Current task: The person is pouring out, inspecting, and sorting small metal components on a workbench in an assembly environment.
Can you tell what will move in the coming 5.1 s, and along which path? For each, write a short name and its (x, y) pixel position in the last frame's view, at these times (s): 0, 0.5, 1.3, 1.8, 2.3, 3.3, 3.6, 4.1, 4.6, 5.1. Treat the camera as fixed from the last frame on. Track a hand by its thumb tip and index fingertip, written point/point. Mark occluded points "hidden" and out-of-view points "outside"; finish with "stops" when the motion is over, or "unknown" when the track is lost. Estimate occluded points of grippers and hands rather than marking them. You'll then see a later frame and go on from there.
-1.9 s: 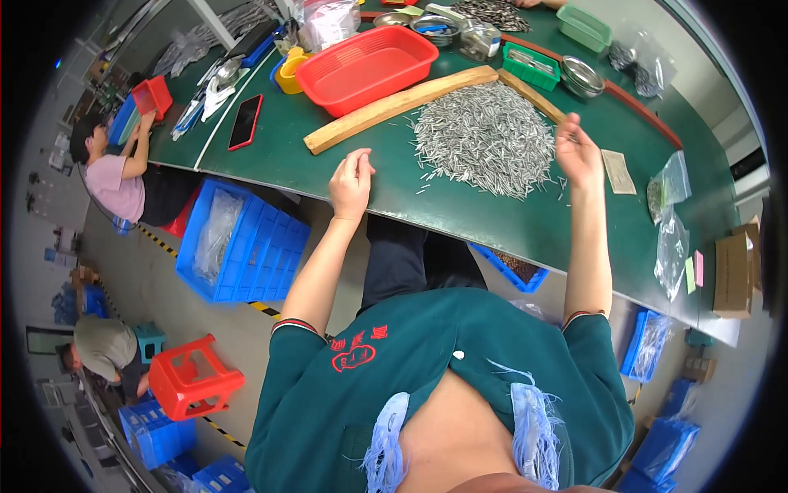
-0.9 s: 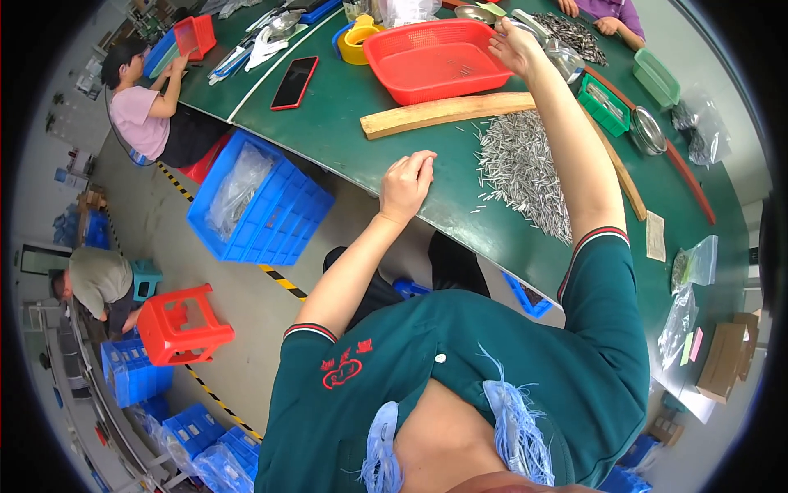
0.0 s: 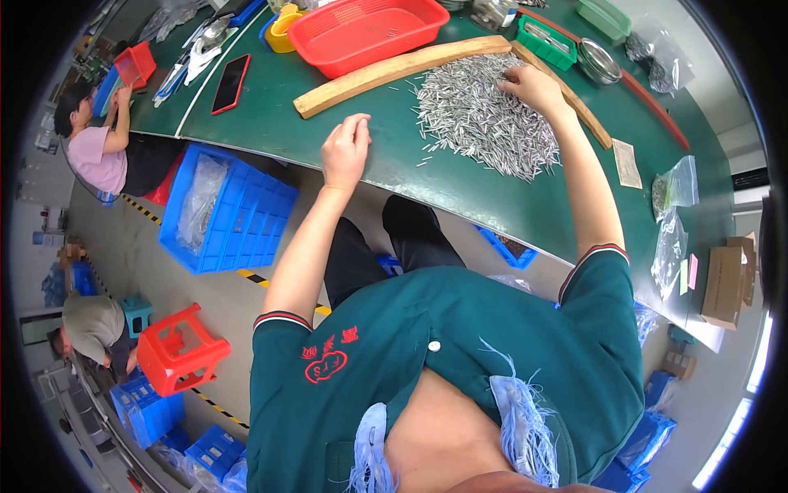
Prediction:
left hand: (364, 122)/(367, 120) (361, 126)/(364, 122) (494, 109)/(494, 101) (515, 110)/(517, 107) (514, 102)/(517, 101) (522, 115)/(521, 103) stops
right hand: (500, 85)/(503, 79) (520, 94)/(521, 90) (521, 124)/(526, 113) (521, 117)/(517, 114) (527, 115)/(523, 112) (526, 120)/(526, 111) stops

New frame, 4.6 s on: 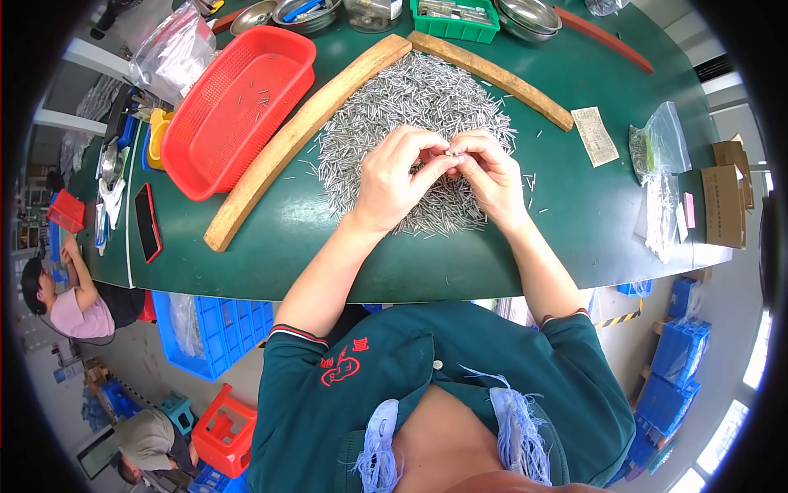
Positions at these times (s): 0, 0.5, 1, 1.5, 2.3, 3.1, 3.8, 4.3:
small handful of silver metal pins: (452, 153) (453, 153) (454, 149) (453, 147) (487, 147) (442, 149) (448, 144) (454, 152)
left hand: (451, 161)/(440, 145) (449, 159)/(445, 146) (449, 159)/(444, 146) (441, 151)/(435, 140) (437, 168)/(433, 152) (432, 142)/(434, 137) (432, 143)/(436, 132) (444, 156)/(453, 144)
right hand: (455, 158)/(448, 153) (456, 158)/(448, 147) (479, 133)/(461, 138) (474, 139)/(460, 136) (510, 124)/(490, 114) (452, 154)/(437, 158) (462, 147)/(450, 150) (463, 148)/(452, 154)

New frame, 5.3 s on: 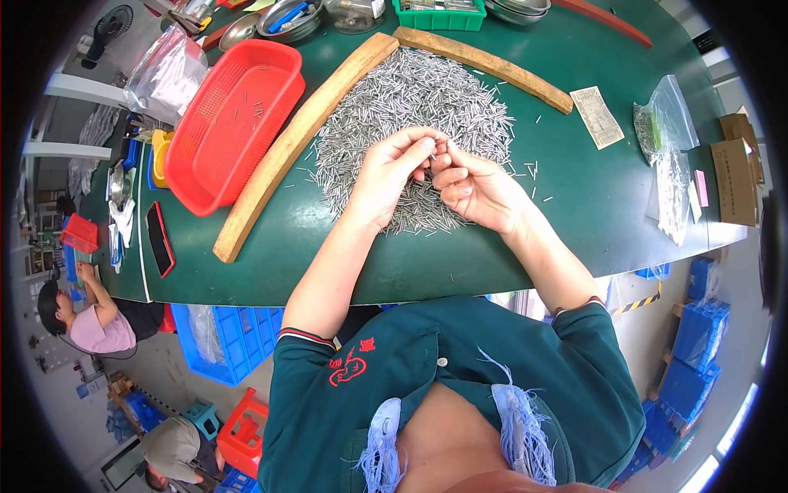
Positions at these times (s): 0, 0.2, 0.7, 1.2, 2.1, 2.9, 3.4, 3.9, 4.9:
small handful of silver metal pins: (441, 150) (441, 150) (452, 169) (450, 178) (457, 168) (445, 143) (437, 141) (437, 146) (440, 151)

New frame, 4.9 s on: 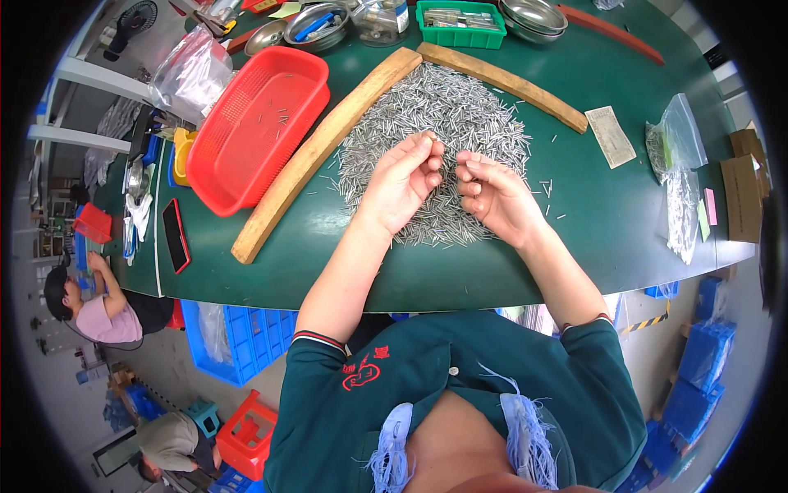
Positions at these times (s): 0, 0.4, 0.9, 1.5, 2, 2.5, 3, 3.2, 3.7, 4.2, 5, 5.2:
small handful of silver metal pins: (461, 166) (465, 164) (462, 161) (490, 173) (456, 164) (460, 164) (458, 170) (458, 171) (464, 166) (475, 182) (464, 194) (467, 194)
left hand: (423, 141)/(433, 138) (458, 165)/(454, 157) (450, 159)/(451, 149) (441, 163)/(443, 156) (449, 155)/(454, 149) (444, 153)/(449, 141) (443, 155)/(452, 150) (444, 156)/(451, 151) (454, 161)/(458, 148) (428, 142)/(443, 136) (449, 155)/(458, 146) (453, 160)/(462, 146)
right hand: (475, 163)/(457, 157) (473, 161)/(461, 166) (474, 157)/(466, 166) (495, 147)/(478, 153) (465, 165)/(454, 167) (479, 154)/(469, 164) (481, 161)/(479, 171) (483, 161)/(476, 170) (474, 158)/(460, 164) (476, 163)/(468, 170) (463, 169)/(449, 178) (464, 169)/(452, 177)

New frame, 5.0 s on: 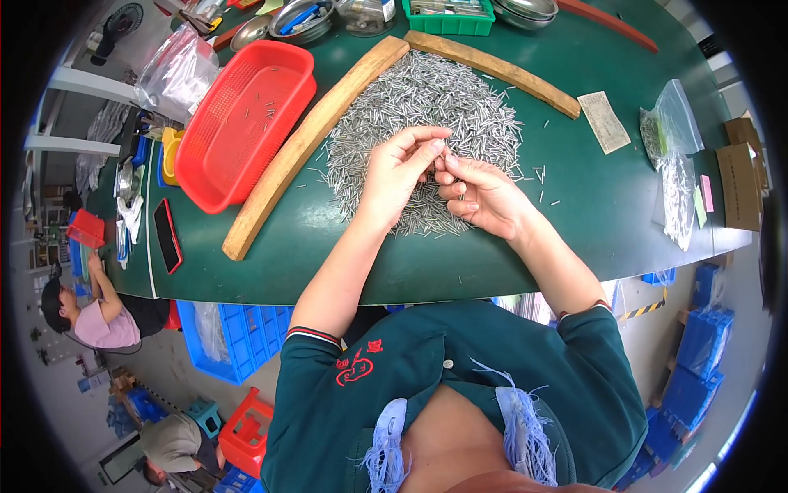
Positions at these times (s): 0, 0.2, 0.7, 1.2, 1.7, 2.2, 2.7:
small handful of silver metal pins: (454, 182) (458, 182) (457, 179) (462, 175) (489, 150) hidden hidden
left hand: (438, 143)/(447, 133) (442, 147)/(451, 134) (438, 143)/(446, 129) (424, 136)/(434, 121) (426, 137)/(433, 127) (445, 181)/(443, 171) (483, 223)/(483, 218)
right hand: (452, 157)/(438, 166) (454, 156)/(442, 165) (457, 156)/(448, 163) (465, 156)/(457, 162) (497, 124)/(488, 134) (532, 115)/(509, 118) (539, 218)/(524, 218)

